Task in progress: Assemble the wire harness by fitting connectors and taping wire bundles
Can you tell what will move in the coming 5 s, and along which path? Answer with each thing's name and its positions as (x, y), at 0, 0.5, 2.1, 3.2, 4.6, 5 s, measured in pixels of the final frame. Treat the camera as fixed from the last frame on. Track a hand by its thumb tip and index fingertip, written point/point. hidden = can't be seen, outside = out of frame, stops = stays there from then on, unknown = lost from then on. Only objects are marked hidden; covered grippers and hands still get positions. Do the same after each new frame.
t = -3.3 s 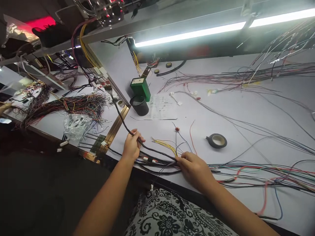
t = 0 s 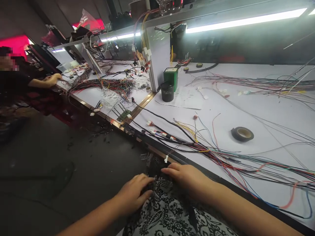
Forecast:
multicolored wire harness with black taped branches: (198, 146) (198, 146) (198, 146) (186, 143) (192, 146) (193, 143)
left hand: (151, 193)/(154, 187) (148, 166)/(150, 176) (142, 172)/(145, 172) (174, 119)/(173, 121) (166, 131)/(167, 129) (175, 113)/(173, 122)
right hand: (178, 179)/(163, 173) (184, 197)/(176, 198) (180, 178)/(173, 175) (189, 144)/(178, 134) (199, 156)/(191, 147) (199, 154)/(191, 146)

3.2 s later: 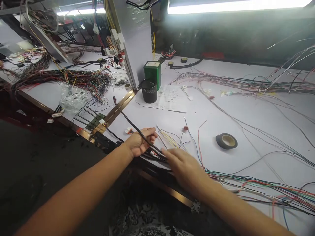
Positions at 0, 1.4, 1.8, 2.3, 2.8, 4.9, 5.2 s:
multicolored wire harness with black taped branches: (170, 161) (177, 162) (178, 161) (181, 161) stops
left hand: (156, 130)/(155, 132) (147, 145)/(148, 141) (156, 125)/(155, 135) (153, 129)/(158, 132) (175, 155)/(175, 153) (175, 166)/(185, 171) (174, 164)/(183, 166)
right hand: (173, 162)/(161, 151) (185, 174)/(176, 163) (184, 172)/(175, 162) (228, 170)/(222, 158) (227, 164)/(220, 156) outside (259, 181)/(246, 162)

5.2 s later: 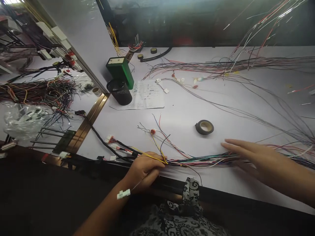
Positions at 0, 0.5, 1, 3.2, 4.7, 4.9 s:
red and black wires with teal connector: (218, 77) (218, 77) (218, 77) (218, 77) (212, 117) (196, 125)
thin wires with small white connector: hidden hidden hidden (196, 82) (178, 121) (179, 121)
left hand: (158, 168)/(166, 168) (157, 167)/(166, 167) (152, 170)/(157, 174) unknown
right hand: (235, 159)/(222, 144) (213, 163)/(196, 160) (184, 108)/(178, 109) (205, 88)/(200, 87) (182, 120)/(175, 115) (185, 128)/(177, 128)

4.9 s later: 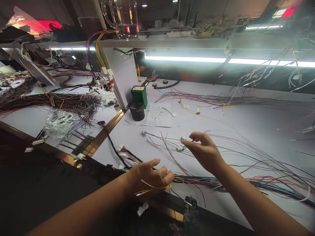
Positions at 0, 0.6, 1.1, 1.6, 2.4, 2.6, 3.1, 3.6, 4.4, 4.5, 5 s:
red and black wires with teal connector: (199, 146) (186, 149) (181, 148) (178, 144) (189, 141) (192, 142) (188, 150) (184, 149) (185, 148) (186, 148) (187, 150)
left hand: (162, 183)/(177, 187) (178, 168)/(172, 151) (171, 161)/(170, 158) (168, 160)/(166, 157) (166, 157)/(164, 157) (165, 157)/(163, 156) (166, 159)/(163, 157) (168, 162)/(166, 159) (167, 159)/(164, 157) (168, 160)/(165, 158) (169, 161)/(166, 159)
right hand: (190, 145)/(184, 144) (181, 158)/(173, 156) (179, 160)/(179, 164) (179, 154)/(181, 160) (206, 142)/(205, 145) (216, 141)/(216, 143) (201, 154)/(201, 161) (175, 156)/(172, 156) (203, 145)/(200, 143) (199, 147)/(197, 140) (192, 144)/(192, 152)

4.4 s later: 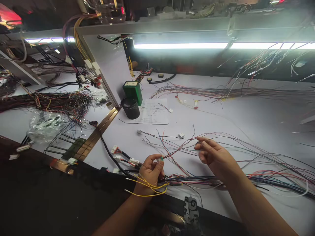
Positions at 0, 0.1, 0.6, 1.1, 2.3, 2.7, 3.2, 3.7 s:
multicolored wire harness with black taped branches: (170, 180) (170, 180) (170, 180) (170, 180) (165, 185) (157, 186) (154, 188) (154, 189)
red and black wires with teal connector: (183, 147) (184, 147) (185, 149) (186, 153) (195, 160) (166, 153) stops
left hand: (163, 161)/(161, 157) (165, 161)/(162, 158) (165, 163)/(163, 159) (161, 158)/(159, 154) (140, 174)/(140, 166) (135, 167)/(134, 163) (137, 169)/(136, 166) (138, 170)/(139, 171)
right hand: (202, 143)/(199, 141) (198, 146)/(195, 138) (190, 143)/(191, 150) (212, 150)/(213, 148) (159, 161)/(154, 158) (148, 167)/(146, 171) (149, 167)/(150, 172) (148, 171)/(149, 174)

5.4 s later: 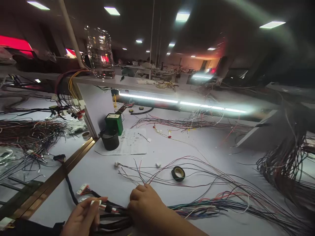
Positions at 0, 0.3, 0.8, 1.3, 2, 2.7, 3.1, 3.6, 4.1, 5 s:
multicolored wire harness with black taped branches: (125, 212) (128, 215) (145, 218) (143, 219) (143, 220) (141, 220) (145, 222) (144, 220) (145, 220) (145, 218)
red and black wires with teal connector: (160, 170) (155, 178) (152, 178) (156, 177) (138, 192) (146, 184) stops
right hand: (129, 215)/(133, 213) (133, 213)/(136, 217) (153, 180)/(147, 178) (155, 180)/(150, 176) (138, 193)/(133, 192) (151, 224)/(140, 220) (147, 221)/(144, 224) (146, 223)/(145, 227) (146, 222)/(145, 225) (147, 222)/(146, 224)

